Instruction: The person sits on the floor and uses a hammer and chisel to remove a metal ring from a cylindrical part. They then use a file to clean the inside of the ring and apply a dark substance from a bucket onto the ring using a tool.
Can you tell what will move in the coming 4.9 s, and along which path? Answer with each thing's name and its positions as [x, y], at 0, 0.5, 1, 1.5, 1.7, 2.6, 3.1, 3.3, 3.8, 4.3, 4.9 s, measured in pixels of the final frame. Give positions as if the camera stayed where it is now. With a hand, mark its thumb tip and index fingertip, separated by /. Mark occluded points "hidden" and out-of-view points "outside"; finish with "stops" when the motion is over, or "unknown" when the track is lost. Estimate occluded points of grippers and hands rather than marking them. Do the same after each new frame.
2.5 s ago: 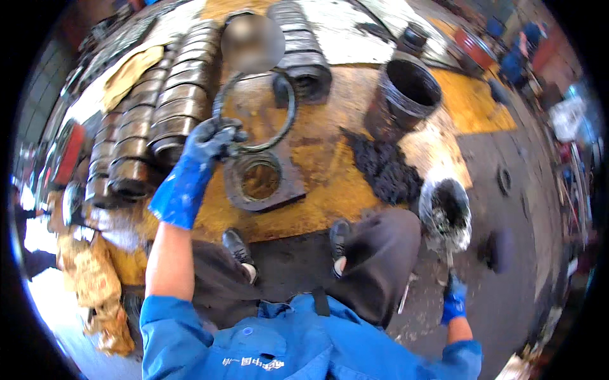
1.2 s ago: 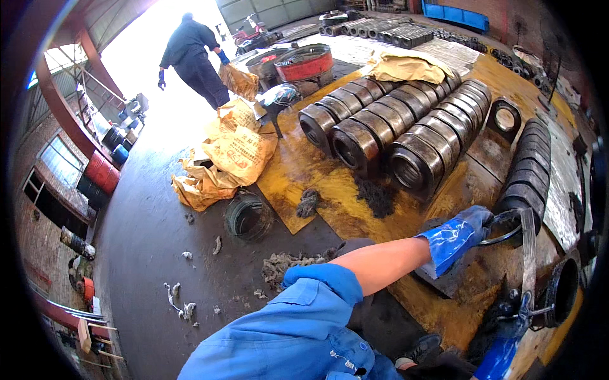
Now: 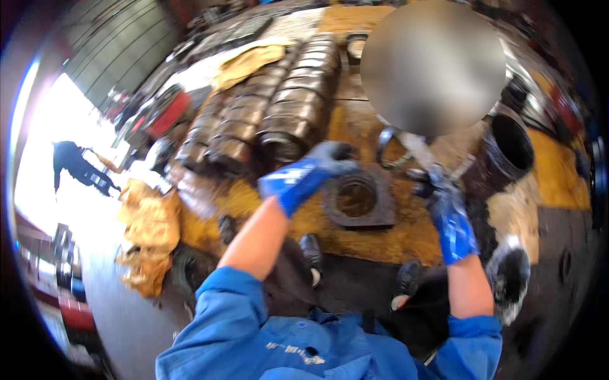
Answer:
greasy dark metal ring: [395, 147] [402, 159] [386, 151] [371, 160] [373, 157] [376, 160] [381, 135] [379, 128] [376, 116] [373, 91] [364, 81]
flat metal scraper with crosswise rod: [421, 155] [432, 165] [420, 168] [423, 146] [423, 151] [415, 156] [428, 162] [424, 163] [414, 168] [403, 164] [404, 157]
left hand: [365, 171]/[363, 156] [416, 141]/[408, 136] [382, 145]/[374, 144] [362, 157]/[358, 156] [366, 155]/[362, 155] [365, 154]/[361, 157] [367, 140]/[365, 143] [365, 136]/[364, 139] [360, 134]/[359, 134] [349, 121]/[353, 118] [340, 116]/[345, 108]
right hand: [442, 171]/[434, 166] [440, 176]/[434, 169] [438, 183]/[434, 178] [441, 184]/[441, 171] [444, 185]/[443, 170] [439, 197]/[435, 172] [442, 183]/[436, 182] [438, 184]/[431, 185] [433, 189]/[426, 191] [422, 189]/[415, 190] [432, 178]/[427, 182]

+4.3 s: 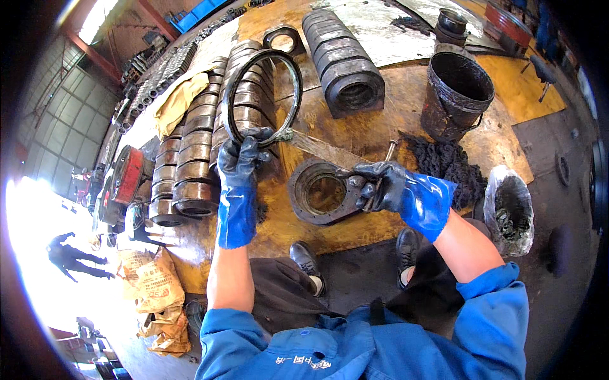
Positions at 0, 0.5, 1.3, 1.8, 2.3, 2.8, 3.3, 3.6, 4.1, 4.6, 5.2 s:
greasy dark metal ring: [263, 98] [248, 92] [262, 115] [265, 123] [277, 120] [290, 121] [292, 118] [293, 113] [320, 145] [302, 151] [308, 156]
flat metal scraper with crosswise rod: [328, 152] [325, 146] [449, 87] [511, 250] [500, 257] [515, 256] [523, 243] [461, 85] [334, 117] [351, 126] [355, 132]
left hand: [252, 140]/[257, 133] [240, 141]/[243, 129] [246, 144]/[251, 141] [245, 150]/[250, 147] [255, 150]/[259, 148] [253, 161]/[257, 158] [285, 134]/[290, 130] [282, 136]/[288, 134] [305, 159]/[306, 161] [288, 153]/[290, 155] [291, 155]/[294, 158]
right hand: [361, 167]/[354, 172] [363, 152]/[361, 159] [476, 120]/[466, 119] [511, 250]/[511, 246] [496, 276]/[497, 275] [518, 253]/[515, 249] [531, 189]/[526, 184] [492, 119]/[477, 115] [373, 132]/[358, 138] [395, 158]/[385, 133] [391, 157]/[384, 140]

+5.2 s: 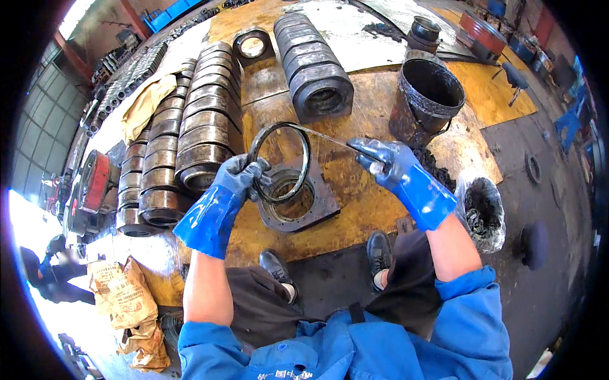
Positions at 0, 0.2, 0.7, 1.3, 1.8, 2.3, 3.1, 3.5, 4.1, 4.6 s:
greasy dark metal ring: [280, 162] [273, 154] [258, 125] [237, 101] [249, 119] [253, 141] [256, 153] [245, 140] [233, 115] [262, 132]
flat metal scraper with crosswise rod: [328, 139] [337, 143] [314, 163] [288, 164] [317, 136] [313, 127] [314, 135] [302, 165] [291, 151] [314, 136]
left hand: [262, 162]/[265, 165] [257, 159]/[260, 161] [245, 150]/[248, 149] [228, 146]/[234, 138] [233, 154]/[238, 152] [238, 167]/[241, 168] [245, 172]/[246, 174] [240, 169]/[240, 167] [226, 162]/[230, 154] [247, 168]/[251, 162]
right hand: [364, 164]/[357, 146] [364, 153]/[357, 152] [343, 170]/[334, 178] [332, 171]/[315, 180] [343, 146]/[330, 149] [337, 144]/[331, 137] [339, 155]/[330, 143] [328, 177]/[319, 179] [337, 161]/[324, 167] [349, 140]/[337, 143]

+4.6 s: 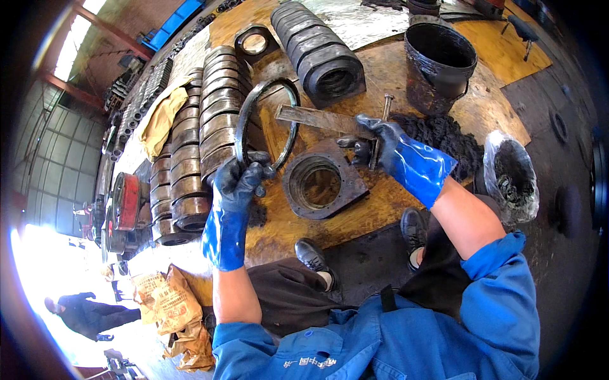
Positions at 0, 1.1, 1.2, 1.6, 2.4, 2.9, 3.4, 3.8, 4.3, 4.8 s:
greasy dark metal ring: [267, 126] [269, 131] [273, 129] [276, 143] [272, 144] [245, 135] [249, 137] [272, 144] [246, 130] [284, 150]
flat metal scraper with crosswise rod: [324, 121] [333, 103] [334, 102] [335, 106] [340, 93] [344, 99] [337, 109] [336, 107] [338, 108] [334, 101]
left hand: [258, 165]/[262, 158] [244, 157]/[253, 153] [241, 158]/[252, 152] [240, 168]/[251, 164] [249, 159]/[264, 156] [231, 154]/[246, 144] [229, 164]/[244, 157] [253, 166]/[263, 161] [223, 161]/[236, 151] [267, 170]/[277, 166]
right hand: [359, 118]/[348, 124] [378, 111]/[365, 112] [381, 107]/[367, 112] [384, 103]/[372, 113] [404, 103]/[390, 104] [396, 108]/[386, 109] [385, 111]/[370, 122] [386, 107]/[374, 112] [387, 110]/[372, 124] [382, 107]/[365, 121]

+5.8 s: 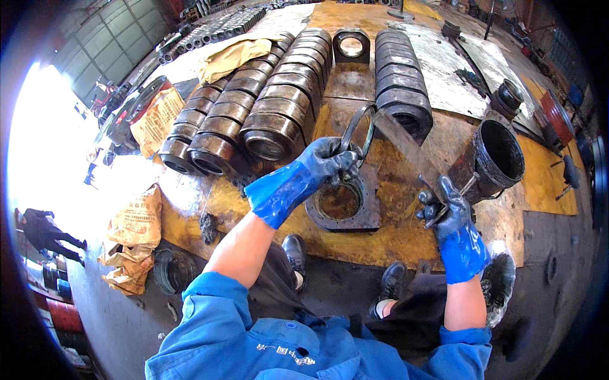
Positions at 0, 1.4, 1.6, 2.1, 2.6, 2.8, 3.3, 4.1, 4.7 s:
greasy dark metal ring: [357, 140] [401, 155] [382, 145] [343, 102] [326, 90] [325, 84] [337, 84] [372, 120] [383, 165]
flat metal scraper with crosswise rod: [409, 150] [412, 159] [412, 148] [382, 160] [388, 152] [388, 149] [405, 135] [429, 138] [404, 170]
left hand: [356, 157]/[360, 158] [389, 146]/[379, 146] [364, 138]/[360, 139] [317, 121]/[319, 122] [302, 116]/[309, 117] [301, 115]/[309, 114] [313, 123]/[318, 118] [334, 145]/[341, 144] [347, 172]/[346, 173]
right hand: [446, 178]/[431, 178] [420, 178]/[416, 176] [429, 172]/[423, 165] [403, 188]/[393, 184] [416, 177]/[404, 176] [418, 176]/[406, 176] [433, 175]/[417, 168] [464, 171]/[449, 169] [449, 184]/[431, 187]

